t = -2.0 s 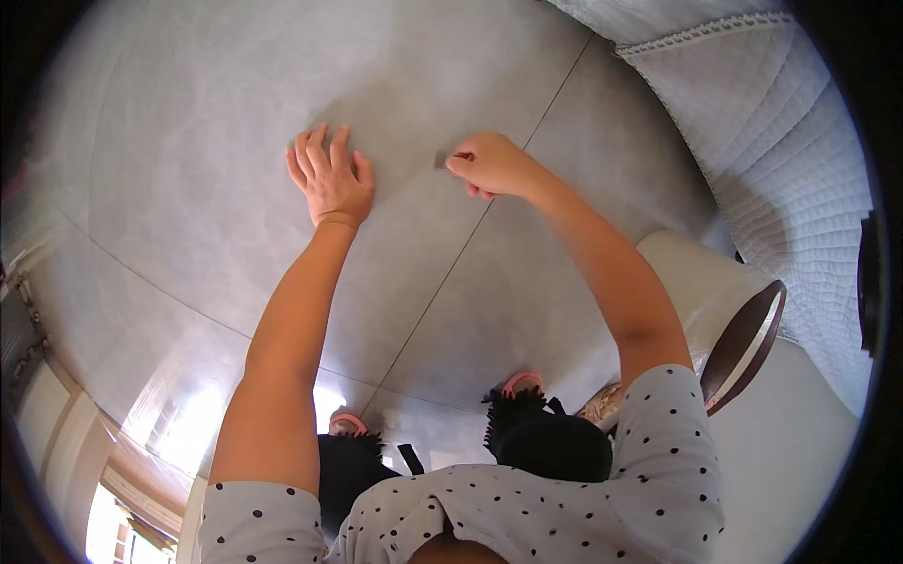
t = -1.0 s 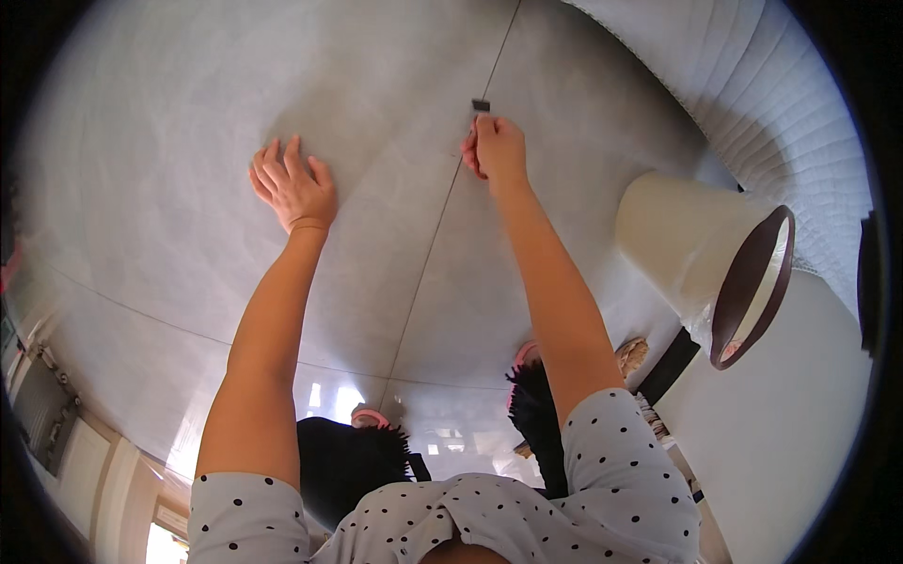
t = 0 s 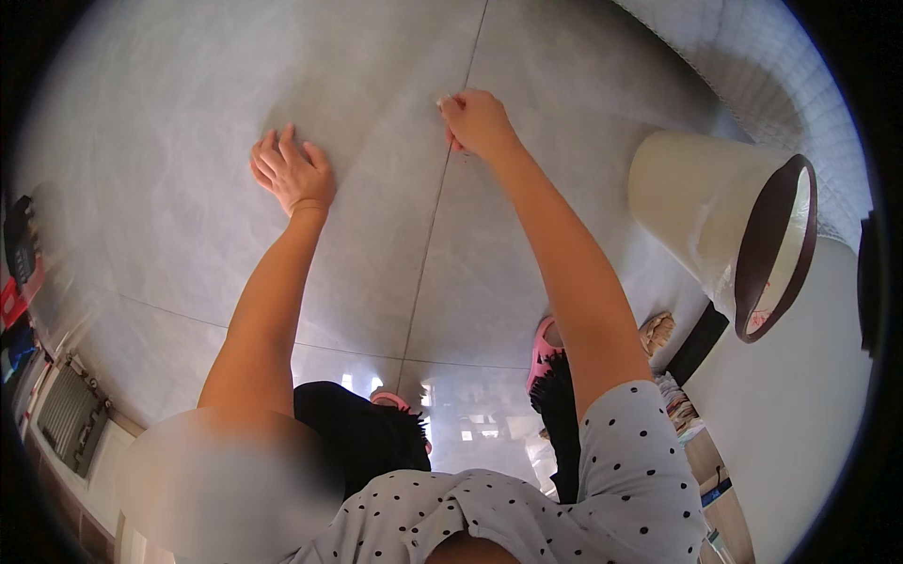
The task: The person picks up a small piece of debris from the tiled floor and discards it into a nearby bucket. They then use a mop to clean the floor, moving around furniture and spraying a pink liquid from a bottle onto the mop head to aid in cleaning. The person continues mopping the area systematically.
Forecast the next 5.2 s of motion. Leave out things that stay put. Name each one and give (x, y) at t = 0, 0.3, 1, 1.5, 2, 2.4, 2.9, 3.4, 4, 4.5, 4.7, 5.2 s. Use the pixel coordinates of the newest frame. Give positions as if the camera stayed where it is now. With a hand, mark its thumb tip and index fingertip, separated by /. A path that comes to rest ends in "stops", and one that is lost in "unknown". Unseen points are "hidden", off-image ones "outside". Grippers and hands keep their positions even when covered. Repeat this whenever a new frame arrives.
small metal scraper with red handle: (443, 106) (458, 111) (481, 90) (483, 97) (482, 116) (475, 132) (474, 135) (486, 111) (476, 135) (529, 152) (516, 156) (505, 144)
left hand: (307, 145)/(289, 126) (307, 145)/(289, 127) (305, 147)/(288, 129) (305, 146)/(288, 128) (306, 144)/(289, 127) (304, 144)/(287, 127) (304, 146)/(287, 128) (307, 144)/(290, 126) (305, 144)/(288, 128) (316, 161)/(306, 141) (431, 210)/(431, 182) (463, 187)/(450, 150)
right hand: (451, 112)/(456, 138) (463, 119)/(465, 145) (481, 94)/(478, 115) (481, 105)/(478, 130) (483, 117)/(485, 140) (479, 132)/(490, 153) (475, 132)/(489, 154) (485, 116)/(485, 139) (479, 142)/(471, 160) (530, 162)/(528, 152) (526, 167)/(523, 150) (511, 150)/(505, 139)

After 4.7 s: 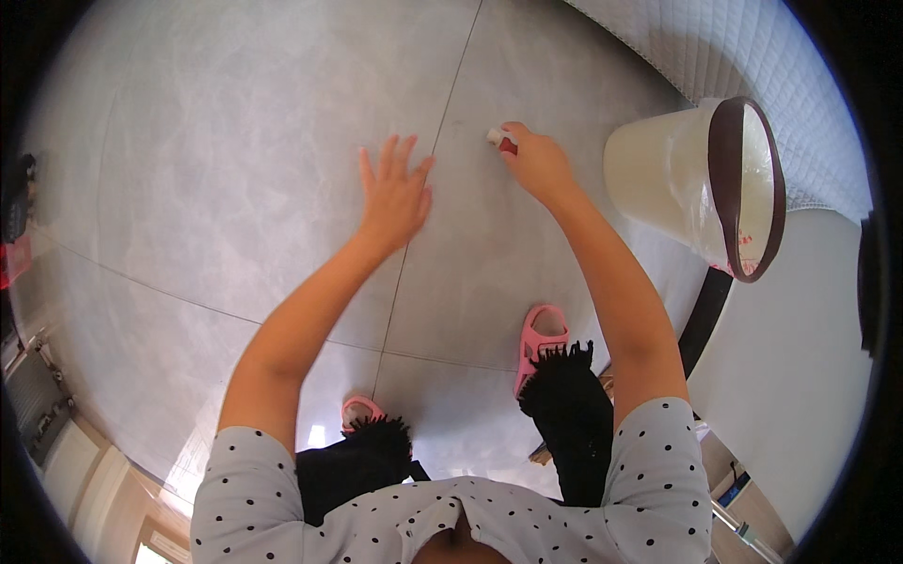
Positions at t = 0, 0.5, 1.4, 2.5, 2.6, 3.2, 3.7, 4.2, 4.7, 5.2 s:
small metal scraper with red handle: (502, 141) (493, 130) (470, 133) (776, 227) (770, 231) (751, 218) (465, 160) (455, 156) (455, 130) (710, 181)
left hand: (422, 185)/(424, 156) (454, 167)/(443, 130) (464, 156)/(457, 119) (745, 217)/(761, 192) (754, 214)/(768, 192) (589, 90)/(628, 65) (425, 153)/(437, 120) (429, 154)/(446, 117) (425, 143)/(454, 117) (634, 137)/(694, 136)
right hand: (512, 150)/(509, 137) (499, 134)/(493, 128) (474, 139)/(470, 131) (775, 241)/(778, 228) (776, 243)/(778, 228) (742, 235)/(742, 213) (459, 167)/(459, 184) (451, 161)/(450, 175) (450, 138)/(442, 153) (710, 191)/(686, 199)

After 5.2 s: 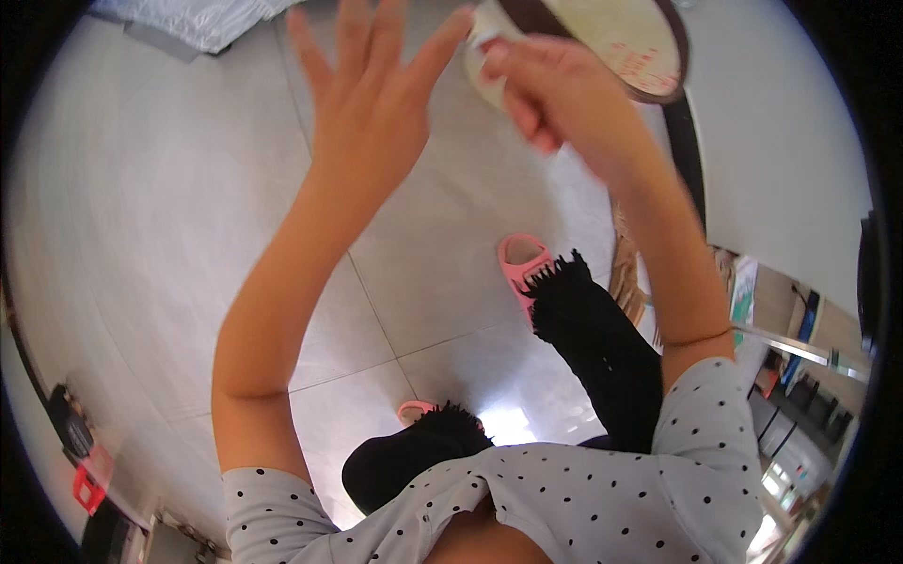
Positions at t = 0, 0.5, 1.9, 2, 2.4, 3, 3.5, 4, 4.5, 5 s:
small metal scraper with red handle: (490, 45) hidden outside hidden hidden outside outside hidden hidden hidden
flat mop with green and silver handle: (773, 340) (773, 340) (758, 320) (767, 316) (809, 353) (787, 281) hidden hidden (802, 318) (809, 317)
left hand: (396, 76)/(450, 19) outside outside unknown
right hand: (490, 57)/(486, 82) (660, 12)/(661, 30) (833, 387)/(834, 373) unknown

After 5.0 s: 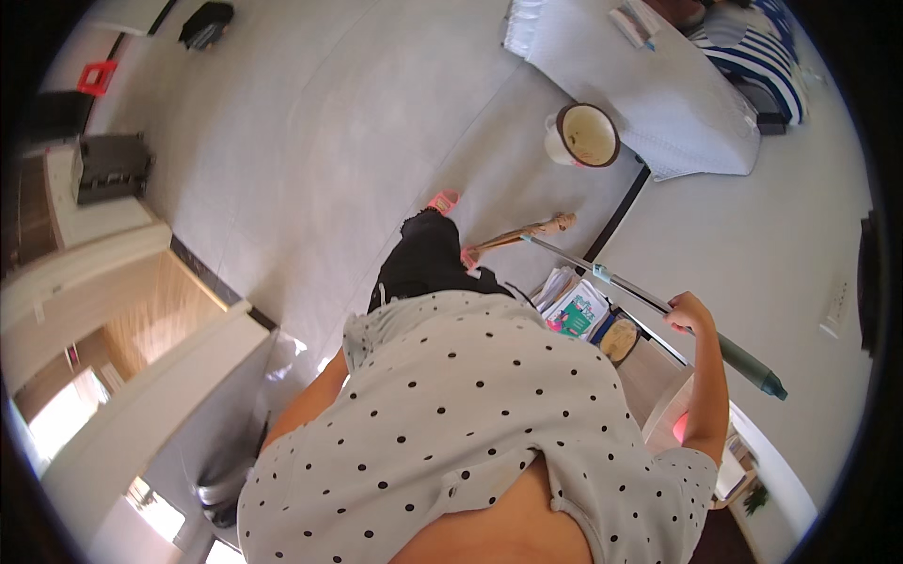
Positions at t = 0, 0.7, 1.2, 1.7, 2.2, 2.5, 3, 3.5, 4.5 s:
flat mop with green and silver handle: (601, 272) (524, 126) (534, 133) (532, 142) (527, 138) (554, 115) (527, 127) (488, 181) (458, 83)
left hand: (365, 337)/(368, 330) (475, 146)/(476, 151) (515, 189)/(509, 187) (496, 188)/(493, 188) (476, 183)/(473, 184) (419, 177)/(417, 179) (431, 191)/(430, 192) (460, 223)/(449, 214) (442, 113)/(437, 125)
right hand: (669, 319)/(671, 319) (525, 213)/(535, 204) (495, 240)/(496, 237) (460, 230)/(464, 230) (469, 216)/(479, 217) (502, 172)/(513, 174) (468, 205)/(483, 204) (431, 287)/(448, 283) (449, 188)/(450, 182)

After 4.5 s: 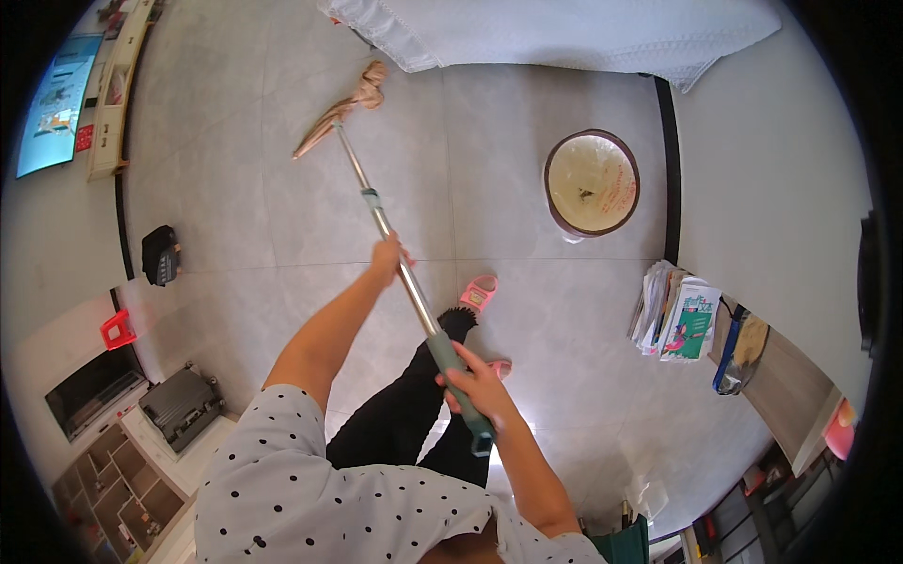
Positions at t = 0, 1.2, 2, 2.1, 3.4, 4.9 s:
flat mop with green and silver handle: (374, 202) (478, 322) (438, 288) (442, 302) (487, 443) (807, 299)
left hand: (396, 234)/(403, 250) (485, 382)/(467, 377) (454, 328)/(447, 343) (459, 343)/(451, 359) (541, 438)/(542, 446) (794, 284)/(794, 302)
right hand: (451, 381)/(454, 350) (481, 514)/(491, 492) (479, 483)/(482, 458) (481, 495)/(484, 471) outside/(583, 560) unknown

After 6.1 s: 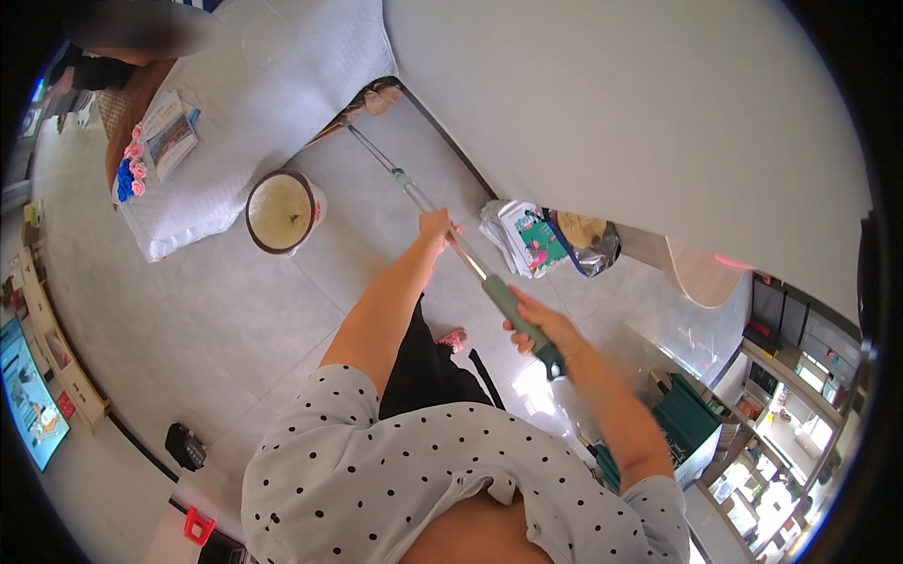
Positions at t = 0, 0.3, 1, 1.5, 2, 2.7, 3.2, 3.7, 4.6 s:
flat mop with green and silver handle: (404, 180) (430, 248) (475, 356) (456, 345) (443, 335) (492, 437) (356, 499) (384, 441) (423, 498)
left hand: (445, 212)/(446, 215) (465, 287)/(464, 292) (497, 386)/(495, 390) (493, 381)/(488, 385) (486, 378)/(482, 383) (554, 441)/(553, 444) (381, 467)/(387, 461) (461, 401)/(459, 400) (444, 459)/(446, 459)
right hand: (522, 305)/(510, 288) (524, 395)/(512, 378) (534, 471)/(527, 456) (527, 481)/(523, 462) (511, 455)/(509, 437) (609, 493)/(603, 477) (425, 505)/(414, 493) (480, 449)/(477, 434) (521, 507)/(501, 491)

